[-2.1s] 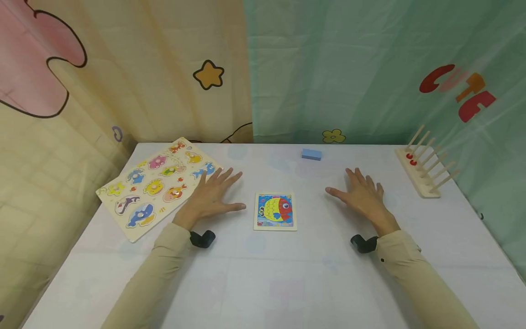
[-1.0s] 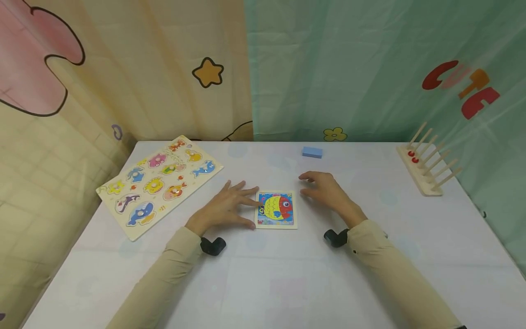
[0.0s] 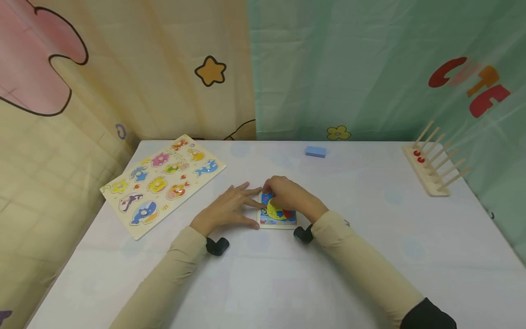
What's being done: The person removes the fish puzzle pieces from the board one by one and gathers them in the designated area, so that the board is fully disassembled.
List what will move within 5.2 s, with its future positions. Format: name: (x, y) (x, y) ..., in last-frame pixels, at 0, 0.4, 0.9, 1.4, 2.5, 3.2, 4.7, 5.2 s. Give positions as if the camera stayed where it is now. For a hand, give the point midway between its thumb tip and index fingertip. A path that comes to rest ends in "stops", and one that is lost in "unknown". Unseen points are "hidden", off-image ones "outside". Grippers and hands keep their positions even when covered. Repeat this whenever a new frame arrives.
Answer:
blue corner jigsaw piece: (267, 197) (266, 198) (266, 198) (266, 197) (286, 197) (311, 198) hidden hidden
right hand: (265, 198) (265, 200) (266, 199) (267, 199) (285, 193) (310, 194) (277, 197) (274, 200)

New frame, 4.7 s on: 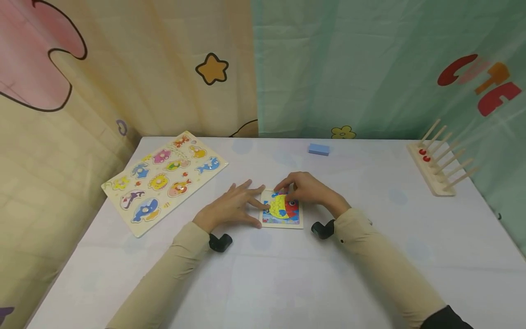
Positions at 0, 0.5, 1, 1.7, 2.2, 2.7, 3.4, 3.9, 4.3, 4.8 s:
blue and yellow edge jigsaw piece: (280, 197) (280, 197) (280, 197) (280, 195) (304, 195) (328, 197) stops
right hand: (280, 195) (277, 198) (274, 196) (280, 191) (304, 191) (329, 193) (330, 193) (330, 194) (330, 192) (298, 188)

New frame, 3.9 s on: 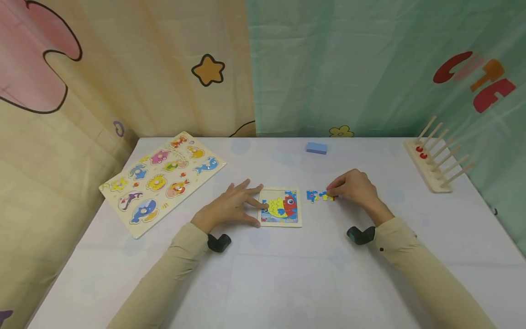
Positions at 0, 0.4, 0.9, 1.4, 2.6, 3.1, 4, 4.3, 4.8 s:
fish-eye corner jigsaw piece: (291, 197) (291, 197) (291, 197) (291, 200) (291, 199) (290, 195) (345, 195) stops
right hand: (328, 193) (328, 191) (296, 187) (283, 191) (286, 191) (285, 193) (344, 190) stops

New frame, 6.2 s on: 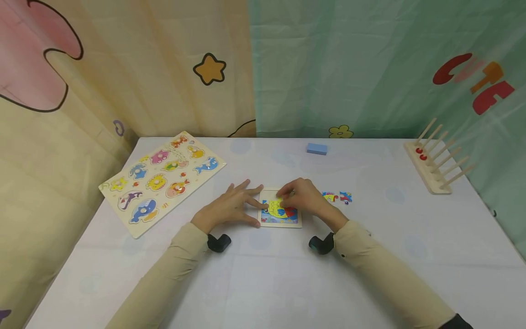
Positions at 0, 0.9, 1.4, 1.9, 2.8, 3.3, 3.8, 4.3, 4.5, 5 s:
fish-tail edge jigsaw piece: (269, 207) (269, 207) (269, 206) (268, 205) (298, 204) (313, 208) stops
right hand: (277, 201) (269, 208) (270, 207) (268, 204) (301, 201) (316, 205) (316, 207) (315, 208) (316, 208) (301, 202)

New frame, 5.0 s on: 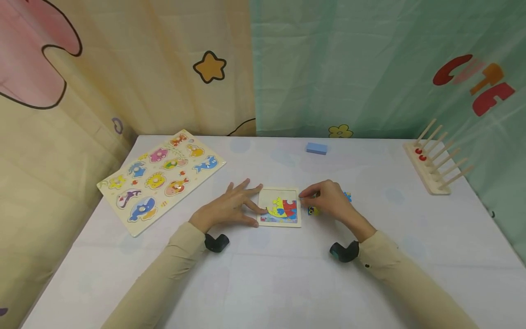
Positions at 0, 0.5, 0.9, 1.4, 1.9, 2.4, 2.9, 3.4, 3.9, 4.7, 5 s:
yellow fish-body jigsaw piece: (279, 207) (279, 207) (279, 207) (279, 207) (279, 205) (279, 205) (279, 203) (298, 203) (320, 205) (329, 208) (329, 210)
right hand: (300, 202) (279, 204) (279, 207) (278, 208) (279, 206) (277, 203) (279, 201) (299, 200) (321, 202) (333, 206) (333, 208)

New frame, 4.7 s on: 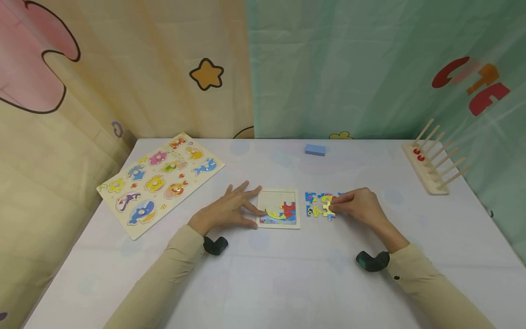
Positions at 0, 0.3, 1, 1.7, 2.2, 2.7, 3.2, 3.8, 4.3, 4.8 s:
red fish-mouth jigsaw piece: (288, 208) (288, 208) (288, 208) (288, 208) (289, 209) (289, 207) (289, 211) (295, 207) (323, 208) (345, 211)
right hand: (331, 207) (332, 209) (329, 203) (292, 207) (292, 210) (292, 210) (292, 213) (300, 203) (328, 203) (350, 207)

